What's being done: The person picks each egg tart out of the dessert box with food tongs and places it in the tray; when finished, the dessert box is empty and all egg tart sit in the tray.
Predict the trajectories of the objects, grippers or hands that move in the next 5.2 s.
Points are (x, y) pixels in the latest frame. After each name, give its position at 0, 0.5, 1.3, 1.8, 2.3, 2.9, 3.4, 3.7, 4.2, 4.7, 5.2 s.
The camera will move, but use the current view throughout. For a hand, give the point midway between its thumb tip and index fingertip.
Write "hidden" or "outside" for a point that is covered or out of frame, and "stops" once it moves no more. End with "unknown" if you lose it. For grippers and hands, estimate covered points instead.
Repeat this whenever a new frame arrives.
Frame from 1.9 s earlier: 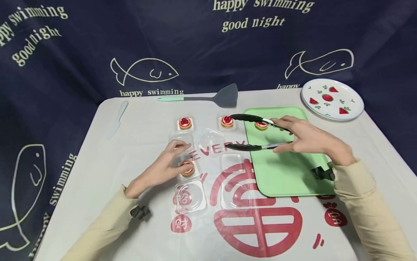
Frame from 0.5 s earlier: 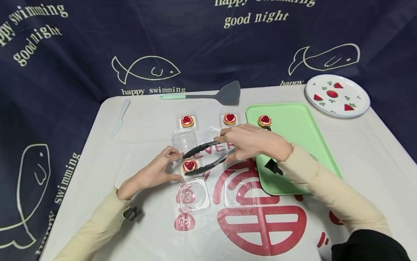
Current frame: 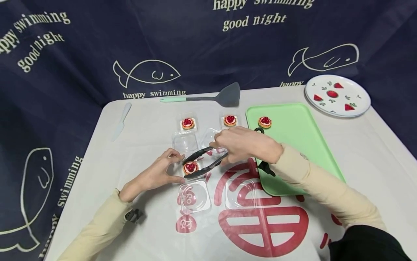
black-tipped metal tongs: (216, 154) (226, 152) (306, 124) (316, 124) (315, 124) (315, 123) (300, 128) (291, 124) (263, 111) (257, 111) (252, 111)
egg tart with red topping: (190, 168) (197, 163) (272, 121) (288, 120) stops
left hand: (188, 169) (188, 170) (188, 170) (187, 170) (188, 169) (206, 135) (225, 114) (227, 117) (227, 120) stops
right hand: (226, 161) (234, 152) (317, 128) (328, 126) (324, 127) (326, 126) (312, 129) (300, 126) (272, 112) (266, 111) (261, 111)

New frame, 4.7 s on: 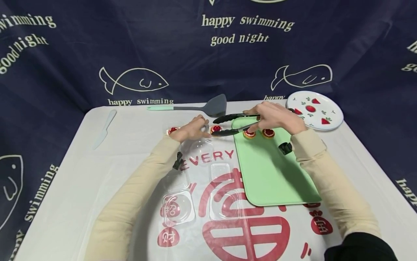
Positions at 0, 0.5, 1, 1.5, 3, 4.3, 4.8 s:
black-tipped metal tongs: (242, 123) (238, 122) (237, 123) (262, 128) (282, 151) (263, 141) (236, 127)
egg tart with red topping: (216, 130) (216, 129) (217, 127) (235, 130) (254, 154) stops
left hand: (213, 130) (213, 130) (213, 134) (213, 132) (214, 128) (171, 126) (170, 130)
right hand: (251, 123) (246, 123) (246, 124) (271, 130) (292, 153) (272, 143) (245, 127)

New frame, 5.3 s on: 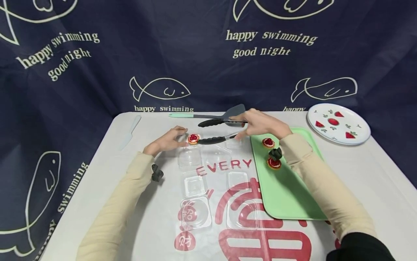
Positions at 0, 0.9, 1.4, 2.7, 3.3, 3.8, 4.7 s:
black-tipped metal tongs: (228, 129) (211, 126) (210, 129) (293, 150) (326, 166) (326, 169) (380, 178)
egg tart with red topping: (194, 139) (194, 139) (192, 137) (264, 148) (293, 160) (294, 162) (293, 163)
right hand: (237, 129) (220, 127) (218, 130) (302, 152) (338, 172) (337, 173) (393, 183)

